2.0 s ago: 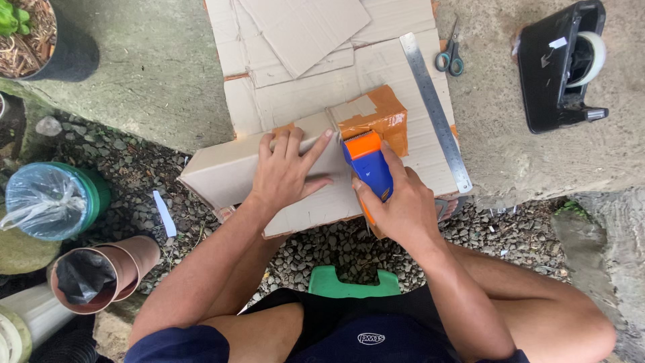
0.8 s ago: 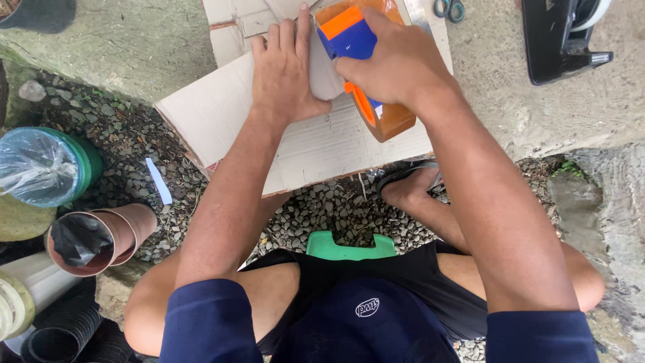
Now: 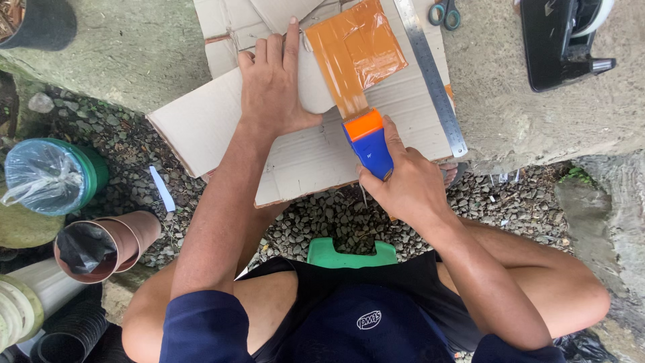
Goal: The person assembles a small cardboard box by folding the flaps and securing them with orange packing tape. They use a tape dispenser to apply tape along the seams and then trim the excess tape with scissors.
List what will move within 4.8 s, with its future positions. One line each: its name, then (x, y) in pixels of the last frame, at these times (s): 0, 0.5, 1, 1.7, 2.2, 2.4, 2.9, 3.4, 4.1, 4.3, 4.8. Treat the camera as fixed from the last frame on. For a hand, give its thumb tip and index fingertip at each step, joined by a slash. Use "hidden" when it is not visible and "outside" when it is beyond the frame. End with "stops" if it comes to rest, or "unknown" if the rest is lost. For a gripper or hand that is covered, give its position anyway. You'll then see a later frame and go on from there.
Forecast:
long cardboard box with orange tape: (280, 89) (277, 88) (285, 127) (283, 145) (279, 116) (272, 112) (272, 108) stops
blue and orange handheld tape dispenser: (372, 151) (369, 150) (371, 153) (363, 135) (357, 101) (357, 103) (352, 103) (351, 105) (368, 177) stops
left hand: (316, 113)/(288, 22) (314, 114)/(287, 23) (314, 138)/(300, 70) (312, 117)/(306, 103) (342, 148)/(290, 59) (330, 133)/(287, 48) (328, 134)/(287, 48) (332, 133)/(286, 51) (333, 122)/(284, 47) (340, 122)/(284, 47) (339, 123)/(285, 48)
right hand: (365, 170)/(393, 117) (363, 168)/(390, 115) (363, 176)/(391, 114) (345, 142)/(371, 87) (330, 93)/(349, 72) (330, 95)/(345, 71) (330, 96)/(355, 61) (329, 98)/(352, 69) (355, 190)/(386, 133) (353, 191)/(385, 137) (351, 188)/(380, 136)

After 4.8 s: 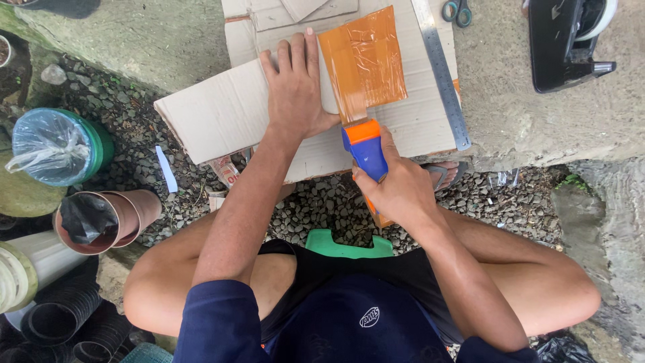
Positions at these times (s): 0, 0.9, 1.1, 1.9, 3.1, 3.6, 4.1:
long cardboard box with orange tape: (284, 87) (287, 112) (294, 118) (280, 87) (280, 79) (281, 76) (277, 65)
blue and orange handheld tape dispenser: (370, 161) (383, 144) (389, 135) (356, 73) (373, 131) (375, 135) (396, 184)
left hand: (348, 112)/(303, 33) (323, 116)/(315, 59) (330, 109)/(329, 81) (336, 107)/(286, 22) (329, 92)/(286, 13) (333, 99)/(290, 14) (343, 63)/(285, 6)
right hand: (357, 171)/(387, 123) (370, 157)/(397, 101) (367, 136)/(397, 80) (332, 62)/(364, 14) (358, 139)/(380, 88) (356, 131)/(367, 98) (381, 195)/(393, 142)

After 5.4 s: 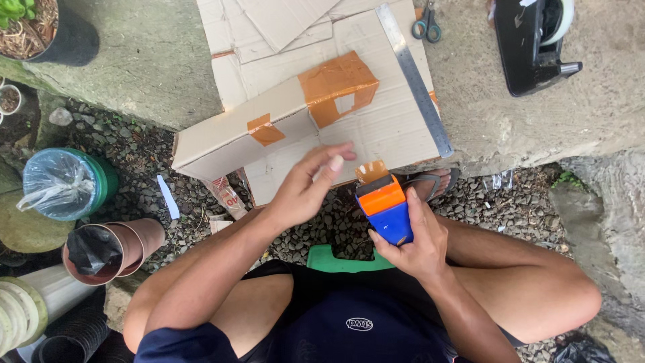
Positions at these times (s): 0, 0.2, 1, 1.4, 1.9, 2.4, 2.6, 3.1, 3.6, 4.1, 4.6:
long cardboard box with orange tape: (276, 121) (276, 121) (276, 121) (276, 121) (272, 118) (273, 122) (268, 121) (248, 79) (250, 78) (248, 79) (253, 98)
blue and orange handheld tape dispenser: (387, 210) (385, 214) (364, 175) (356, 136) (358, 133) (356, 134) (355, 120) (346, 60) (355, 112) (355, 124) (476, 64)
left hand: (338, 165)/(348, 148) (361, 192)/(367, 172) (342, 121)/(339, 120) (340, 82)/(336, 77) (331, 98)/(349, 85) (316, 113)/(307, 83) (317, 97)/(312, 82) (329, 104)/(283, 8) (321, 89)/(284, 6) (320, 91)/(283, 8) unknown
right hand: (375, 232)/(414, 189) (372, 233)/(409, 193) (351, 198)/(385, 147) (346, 157)/(376, 105) (346, 152)/(378, 104) (344, 154)/(375, 102) (343, 140)/(372, 86) (322, 54)/(351, 21) (339, 120)/(370, 67) (338, 124)/(364, 81) (413, 27)/(415, 16)

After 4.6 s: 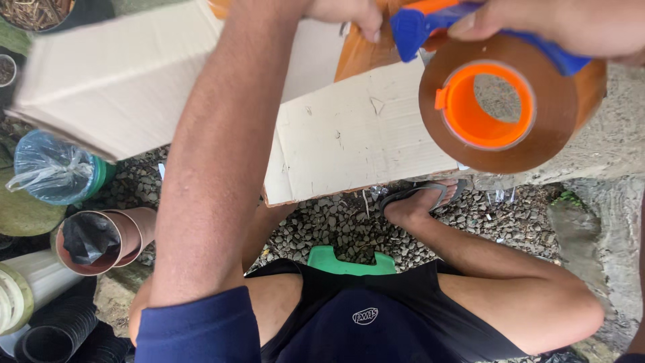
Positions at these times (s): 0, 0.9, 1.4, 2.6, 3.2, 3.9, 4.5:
long cardboard box with orange tape: (267, 95) (271, 127) (269, 130) (268, 110) (273, 118) (289, 121) (285, 120)
blue and orange handheld tape dispenser: (504, 81) (385, 140) (384, 147) (397, 148) (404, 142) (413, 132) (429, 202)
right hand: (452, 40)/(446, 29) (366, 136)/(390, 95) (366, 142)/(388, 100) (382, 137)/(405, 113) (383, 112)/(387, 118) (376, 105)/(380, 123) (417, 189)/(411, 170)

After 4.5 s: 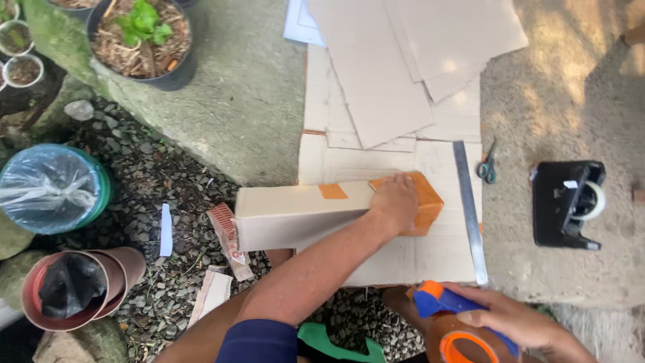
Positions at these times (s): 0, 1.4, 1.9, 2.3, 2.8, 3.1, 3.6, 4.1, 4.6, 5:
long cardboard box with orange tape: (338, 210) (330, 216) (325, 209) (326, 203) (342, 214) (338, 220) (351, 221) (349, 225) (354, 231) (354, 231)
blue and orange handheld tape dispenser: (466, 328) outside outside outside (423, 361) (419, 347) (416, 346) (414, 347) outside outside
left hand: (411, 218)/(407, 177) (421, 196)/(427, 165) (423, 191)/(421, 165) (419, 193)/(419, 169) (411, 217)/(402, 177) (409, 218)/(404, 187) (383, 251)/(378, 181) (384, 253)/(387, 209) (403, 348)/(404, 315) (401, 340)/(397, 335)
right hand: (459, 314)/(445, 284) outside/(438, 335) outside/(440, 339) outside/(442, 337) (436, 359)/(437, 324) (425, 349)/(429, 312) (421, 360)/(425, 313) outside/(427, 320) outside/(439, 344) outside/(425, 351)

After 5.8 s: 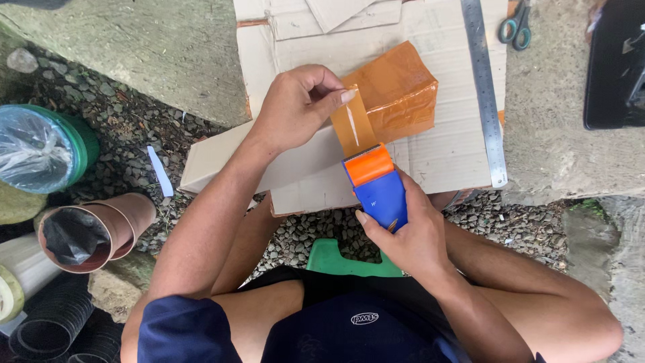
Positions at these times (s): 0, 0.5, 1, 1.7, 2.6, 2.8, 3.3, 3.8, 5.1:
long cardboard box with orange tape: (312, 126) (312, 126) (311, 125) (311, 129) (303, 148) (302, 138) (301, 128) (315, 124) (318, 114)
blue and orange handheld tape dispenser: (379, 192) (378, 187) (379, 189) (374, 188) (366, 172) (362, 157) (366, 148) (377, 136) (384, 192)
left hand: (350, 94)/(340, 98) (353, 100)/(342, 100) (343, 90)/(317, 51) (346, 129)/(341, 86) (321, 122)/(319, 107) (313, 112)/(321, 92) (328, 163)/(324, 83) (337, 149)/(327, 59) (332, 144)/(326, 52)
right hand: (362, 215)/(396, 167) (362, 211)/(399, 160) (362, 213)/(400, 163) (361, 212)/(401, 154) (355, 192)/(390, 134) (349, 168)/(387, 112) (351, 151)/(392, 95) (355, 148)/(398, 85) (372, 205)/(407, 156)

